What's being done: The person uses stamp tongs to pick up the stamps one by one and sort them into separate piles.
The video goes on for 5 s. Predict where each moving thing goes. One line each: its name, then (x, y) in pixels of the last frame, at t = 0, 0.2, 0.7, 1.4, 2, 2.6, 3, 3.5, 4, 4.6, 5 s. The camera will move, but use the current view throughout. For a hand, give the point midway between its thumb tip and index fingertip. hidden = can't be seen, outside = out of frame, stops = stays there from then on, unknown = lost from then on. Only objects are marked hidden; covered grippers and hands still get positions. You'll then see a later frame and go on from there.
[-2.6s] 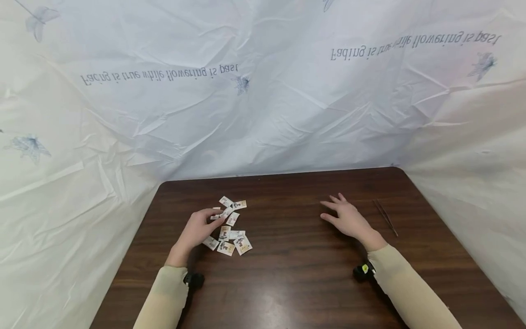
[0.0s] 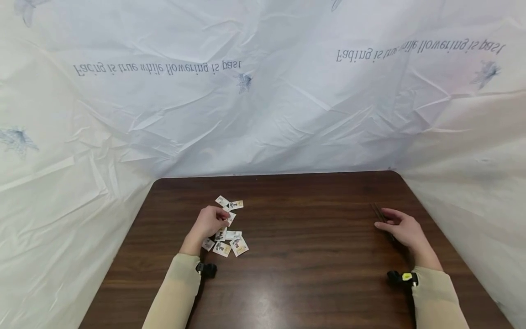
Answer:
metal stamp tongs: (382, 219) (382, 219) (382, 218) (381, 218) (377, 216) (354, 211) (314, 209) (286, 215) (263, 221) (251, 227) (247, 226)
right hand: (384, 218) (383, 218) (383, 218) (384, 220) (383, 220) (357, 213) (316, 212) (287, 219) (264, 224) (251, 230) (245, 230)

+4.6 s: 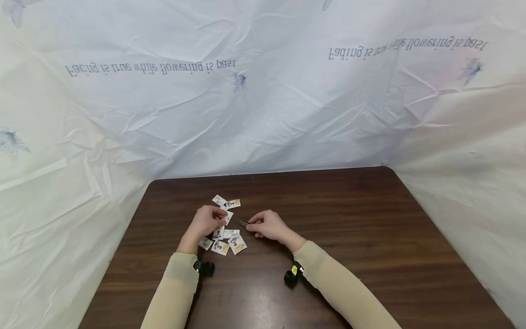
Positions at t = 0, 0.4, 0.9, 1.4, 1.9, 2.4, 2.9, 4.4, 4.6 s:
right hand: (248, 228) (243, 229) (243, 227) stops

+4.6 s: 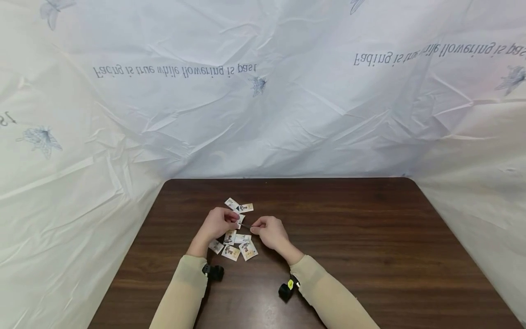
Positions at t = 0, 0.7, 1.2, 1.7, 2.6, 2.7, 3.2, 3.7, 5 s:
metal stamp tongs: (252, 228) (262, 228) (280, 227) (295, 222) (282, 222) stops
white postage stamp with pinkish print: (241, 220) (247, 223) (262, 225) (266, 228) stops
left hand: (239, 224) (243, 227) (255, 228) (264, 221) (262, 229) stops
right hand: (252, 230) (263, 232) (282, 229) (297, 224) (285, 224) (285, 224) (283, 223) stops

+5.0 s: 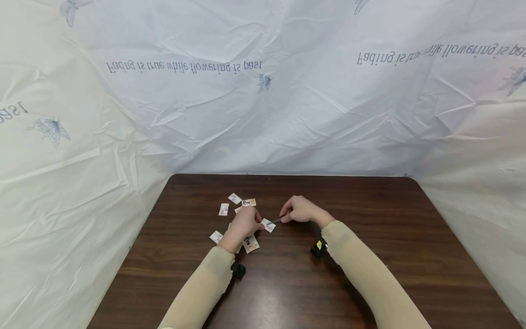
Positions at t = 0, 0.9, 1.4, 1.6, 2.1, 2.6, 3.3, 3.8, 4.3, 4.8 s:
metal stamp tongs: (281, 218) (281, 218) (282, 220) (285, 220) (309, 216) (337, 215) (360, 211) (371, 211) stops
white postage stamp with pinkish print: (269, 225) (269, 225) (269, 224) (271, 222) (295, 216) (321, 213) (345, 206) (356, 205) stops
left hand: (264, 228) (264, 227) (264, 226) (266, 224) (287, 222) (297, 220) (241, 213) (237, 212) (240, 211) (241, 213)
right hand: (283, 220) (282, 221) (283, 223) (287, 222) (312, 219) (340, 218) (365, 213) (375, 212) stops

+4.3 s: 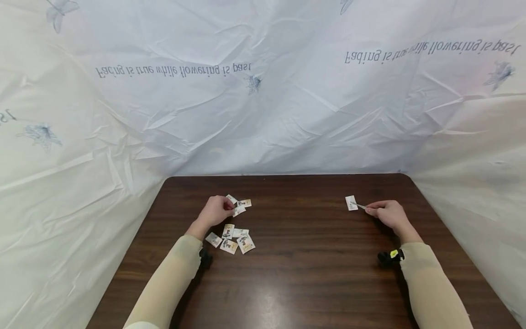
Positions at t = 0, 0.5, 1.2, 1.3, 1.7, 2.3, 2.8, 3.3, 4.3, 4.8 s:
metal stamp tongs: (366, 208) (365, 209) (365, 210) (365, 210) (364, 211) (368, 209) (368, 208) (371, 208) (316, 210) (278, 211)
right hand: (371, 209) (371, 210) (372, 211) (371, 211) (371, 212) (374, 211) (376, 211) (378, 211) (319, 212) (280, 214)

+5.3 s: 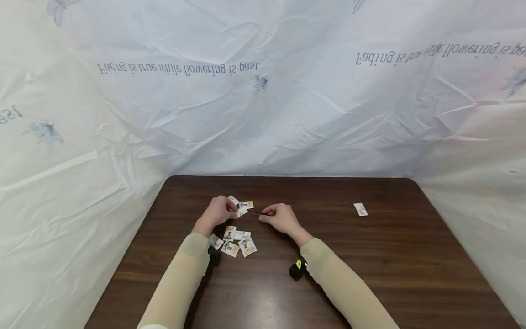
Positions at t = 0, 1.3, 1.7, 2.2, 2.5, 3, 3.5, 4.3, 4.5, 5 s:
metal stamp tongs: (261, 214) (256, 215) (257, 215) (273, 222) (302, 228) (315, 232) (313, 234) (313, 235) (312, 237) (314, 240)
white postage stamp with gray print: (242, 211) (242, 211) (241, 212) (254, 221) (282, 232) (299, 241) stops
left hand: (237, 215) (238, 217) (238, 214) (253, 214) (276, 227) (297, 248) stops
right hand: (262, 217) (255, 219) (256, 218) (275, 224) (304, 231) (319, 236) (317, 236) (316, 239) (316, 239) (317, 244)

